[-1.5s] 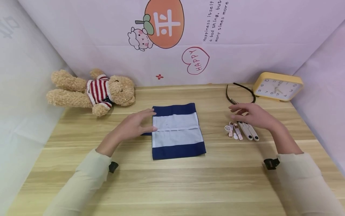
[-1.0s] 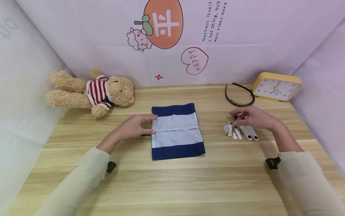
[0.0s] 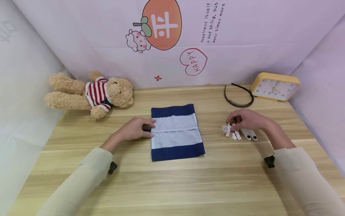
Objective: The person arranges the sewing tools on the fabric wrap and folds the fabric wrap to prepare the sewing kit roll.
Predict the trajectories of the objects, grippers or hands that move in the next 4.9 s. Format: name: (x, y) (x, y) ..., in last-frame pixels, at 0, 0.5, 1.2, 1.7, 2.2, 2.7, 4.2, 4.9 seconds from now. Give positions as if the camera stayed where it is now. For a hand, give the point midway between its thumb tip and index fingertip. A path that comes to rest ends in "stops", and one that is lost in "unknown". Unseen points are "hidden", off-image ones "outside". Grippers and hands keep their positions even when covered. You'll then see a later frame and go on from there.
pink and white clipper: (229, 130) (224, 126) (224, 115) (213, 112) (193, 111) (180, 112) (159, 118) (156, 124)
small thread spool: (225, 129) (217, 124) stops
right hand: (232, 127) (233, 123) (230, 107) (219, 103) (199, 102) (185, 102) (163, 111) (160, 118)

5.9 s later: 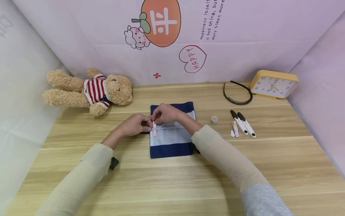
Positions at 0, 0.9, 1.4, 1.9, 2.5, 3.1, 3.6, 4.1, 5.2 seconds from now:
small white needle threader: (233, 134) (233, 134) (233, 134) (233, 134) (233, 134) (233, 134) (231, 132) (228, 129) (214, 111)
left hand: (155, 129) (161, 122) (167, 123) (167, 126) (168, 129) unknown
right hand: (157, 122) (167, 116) (187, 109) (208, 108) (225, 112) (232, 127) (232, 130) (231, 128) (221, 112)

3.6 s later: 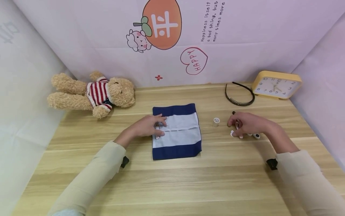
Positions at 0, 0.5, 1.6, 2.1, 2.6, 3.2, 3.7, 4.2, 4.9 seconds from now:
small white needle threader: (233, 133) (230, 130) (216, 112) (195, 107) (181, 113) (169, 120) (164, 125) (163, 127) (162, 129)
right hand: (234, 131) (233, 130) (222, 113) (201, 108) (185, 110) (173, 116) (167, 120) (167, 123) (166, 125)

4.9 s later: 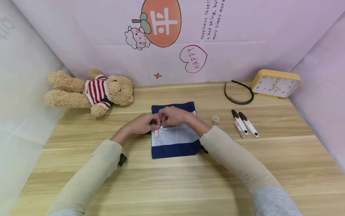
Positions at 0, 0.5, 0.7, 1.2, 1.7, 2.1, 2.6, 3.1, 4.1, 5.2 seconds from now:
pink and white clipper: (239, 130) (239, 130) (239, 130) (239, 130) (239, 130) (239, 130) (239, 130) (239, 129) (232, 123) (205, 111)
left hand: (162, 128) (163, 128) (164, 127) (169, 124) (171, 126) stops
right hand: (165, 124) (165, 124) (168, 121) (187, 113) (206, 111) (221, 113) (234, 118) (237, 123) (233, 117) (206, 104)

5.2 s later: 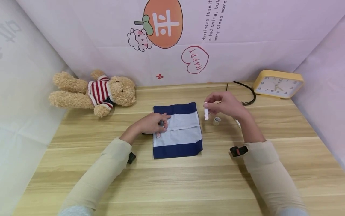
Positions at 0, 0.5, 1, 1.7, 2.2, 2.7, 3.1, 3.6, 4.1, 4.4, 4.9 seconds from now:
pink and white clipper: (206, 112) (189, 110) (177, 113) (171, 116) (170, 119) (168, 124) stops
left hand: (169, 130) (169, 129) (169, 129) (169, 128) (168, 128) (169, 128) (169, 128) (169, 128) (169, 128) (170, 127) (174, 122)
right hand: (208, 105) (192, 104) (181, 107) (174, 111) (173, 113) (172, 119) (172, 120) (172, 120) (172, 120) (172, 120) (186, 108)

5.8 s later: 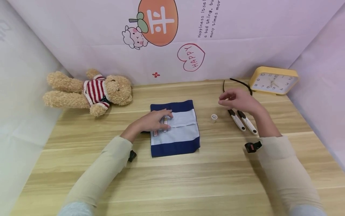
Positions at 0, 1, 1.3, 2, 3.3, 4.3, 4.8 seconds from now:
white thread snips with black cap: (237, 120) (237, 121) (239, 121) (233, 115) (199, 104) (174, 110) (173, 112)
right hand: (222, 101) (231, 110) (231, 112) (230, 103) (199, 89) (178, 97) (176, 100)

